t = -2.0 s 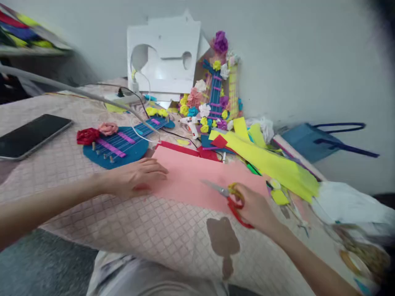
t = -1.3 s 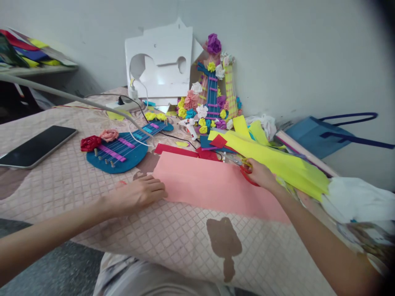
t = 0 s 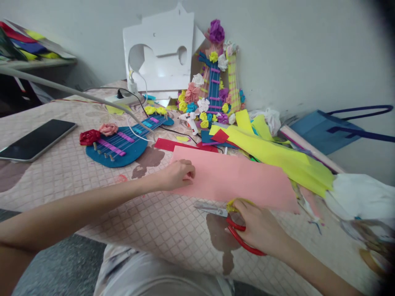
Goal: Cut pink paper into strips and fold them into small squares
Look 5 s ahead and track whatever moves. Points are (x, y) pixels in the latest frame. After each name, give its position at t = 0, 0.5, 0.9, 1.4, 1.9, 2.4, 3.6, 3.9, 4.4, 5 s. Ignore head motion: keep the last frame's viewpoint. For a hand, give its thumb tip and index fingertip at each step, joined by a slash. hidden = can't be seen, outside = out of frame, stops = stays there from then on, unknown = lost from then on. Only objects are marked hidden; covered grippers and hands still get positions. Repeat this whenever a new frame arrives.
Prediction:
scissors with red and yellow handles: (231, 218) (232, 220) (232, 216) (235, 216) (235, 215) (224, 208) (213, 205) (212, 204) (214, 206) (210, 205)
left hand: (189, 182)/(191, 180) (193, 192)/(193, 193) (191, 189)/(193, 193) (193, 193)/(194, 194) (192, 191)/(193, 193) (187, 181)/(191, 186) (177, 185)/(192, 183) unknown
right hand: (231, 227)/(232, 212) (232, 228)/(234, 215) (231, 225)/(234, 212) (233, 224)/(237, 212) (233, 224)/(237, 211) (220, 219)/(225, 203) (212, 212)/(215, 200) (212, 212)/(214, 200) (211, 215)/(216, 203) (210, 211)/(212, 201)

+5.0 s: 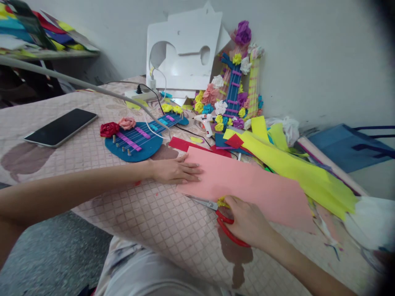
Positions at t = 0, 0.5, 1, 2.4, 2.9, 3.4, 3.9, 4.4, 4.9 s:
scissors with red and yellow handles: (221, 211) (222, 213) (217, 210) (208, 214) (225, 236) stops
wide pink paper sheet: (244, 184) (244, 184) (244, 184) (244, 184) (244, 184) (244, 177) (239, 172) (285, 159) (300, 158)
long pink paper strip: hidden hidden hidden hidden hidden (232, 200) (232, 199) (236, 187) (230, 179)
right hand: (221, 218)/(223, 208) (221, 220)/(223, 208) (217, 215)/(219, 204) (210, 220)/(213, 210) (247, 237)/(239, 224) (267, 202)/(267, 205) (257, 171)/(253, 169) (308, 146)/(304, 147) (252, 166)/(251, 160)

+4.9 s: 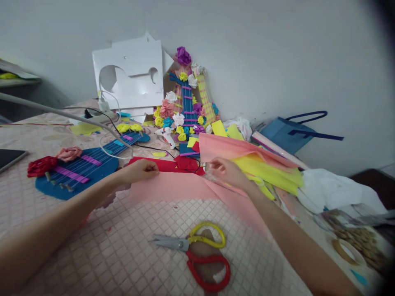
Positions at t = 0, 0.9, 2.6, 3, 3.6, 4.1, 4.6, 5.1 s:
long pink paper strip: (194, 187) (194, 178) (239, 190) (208, 197) (181, 183) (180, 181) (173, 180) (173, 182)
left hand: (159, 175)/(155, 177) (146, 149)/(150, 141) (169, 171)/(176, 169) (157, 160)/(163, 161) (149, 170)/(158, 156) (178, 201)/(190, 198) (171, 216)/(176, 217) (171, 205)/(171, 183)
right hand: (212, 169)/(211, 164) (238, 182)/(231, 172) (285, 180)/(268, 192) (245, 196)/(239, 205) (204, 198)/(203, 196) (203, 205)/(203, 203) (191, 215)/(189, 216) (188, 203)/(189, 186)

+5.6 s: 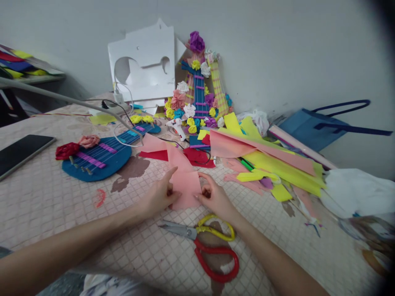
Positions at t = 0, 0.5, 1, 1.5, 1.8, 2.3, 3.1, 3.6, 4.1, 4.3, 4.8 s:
scissors with red and yellow handles: (204, 240) (204, 240) (204, 240) (204, 240) (204, 240) (204, 240) (204, 240) (204, 240) (204, 242) (202, 240) (239, 206)
left hand: (178, 193)/(177, 168) (178, 189)/(178, 168) (172, 170)/(168, 162) (184, 182)/(186, 177) (183, 195)/(189, 182) (182, 221)/(200, 213) (171, 173)/(174, 165) (170, 161)/(168, 157) (165, 160)/(165, 157) (164, 159)/(164, 155) (162, 158)/(159, 150)
right hand: (197, 196)/(197, 175) (198, 192)/(198, 174) (201, 188)/(201, 175) (200, 189)/(200, 178) (201, 189)/(200, 179) (203, 190)/(200, 179) (204, 194)/(200, 180) (203, 194)/(199, 180) (214, 251)/(212, 233) (212, 265)/(208, 234) (250, 216)/(245, 207)

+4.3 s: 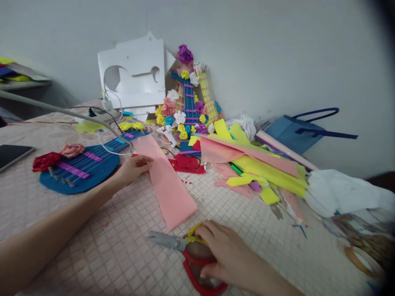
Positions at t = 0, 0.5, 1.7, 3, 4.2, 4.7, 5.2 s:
scissors with red and yellow handles: (192, 251) (229, 211) (227, 210) (226, 209) (234, 191) stops
left hand: (154, 167)/(154, 163) (151, 166)/(149, 157) (155, 169)/(156, 164) (166, 192)/(169, 188) (164, 187)/(167, 181) (164, 188)/(169, 180) (173, 199)/(178, 198)
right hand: (203, 277)/(198, 244) (240, 222)/(235, 212) (232, 178)/(227, 177) (225, 204)/(227, 200) (235, 194)/(239, 190) (196, 206)/(198, 201) (195, 209)/(196, 203)

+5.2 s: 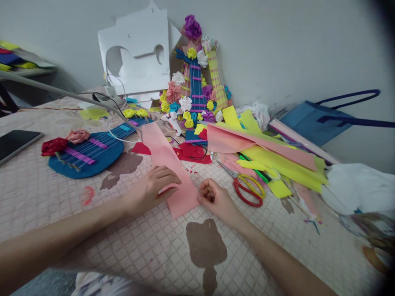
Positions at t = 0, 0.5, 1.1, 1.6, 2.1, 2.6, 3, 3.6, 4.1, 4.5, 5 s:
left hand: (177, 187)/(181, 187) (172, 238)/(189, 220) (160, 198)/(171, 187) (169, 182)/(164, 181) (168, 182)/(164, 181) (168, 181)/(164, 180) (168, 179)/(163, 177) (166, 177)/(165, 176) (167, 179)/(164, 177) (162, 171)/(165, 170) (168, 180)/(165, 176)
right hand: (200, 199)/(201, 192) (201, 199)/(200, 194) (197, 198)/(196, 191) (197, 197)/(196, 189) (198, 195)/(196, 187) (199, 193)/(198, 185) (198, 192)/(198, 185) (197, 194)/(197, 186) stops

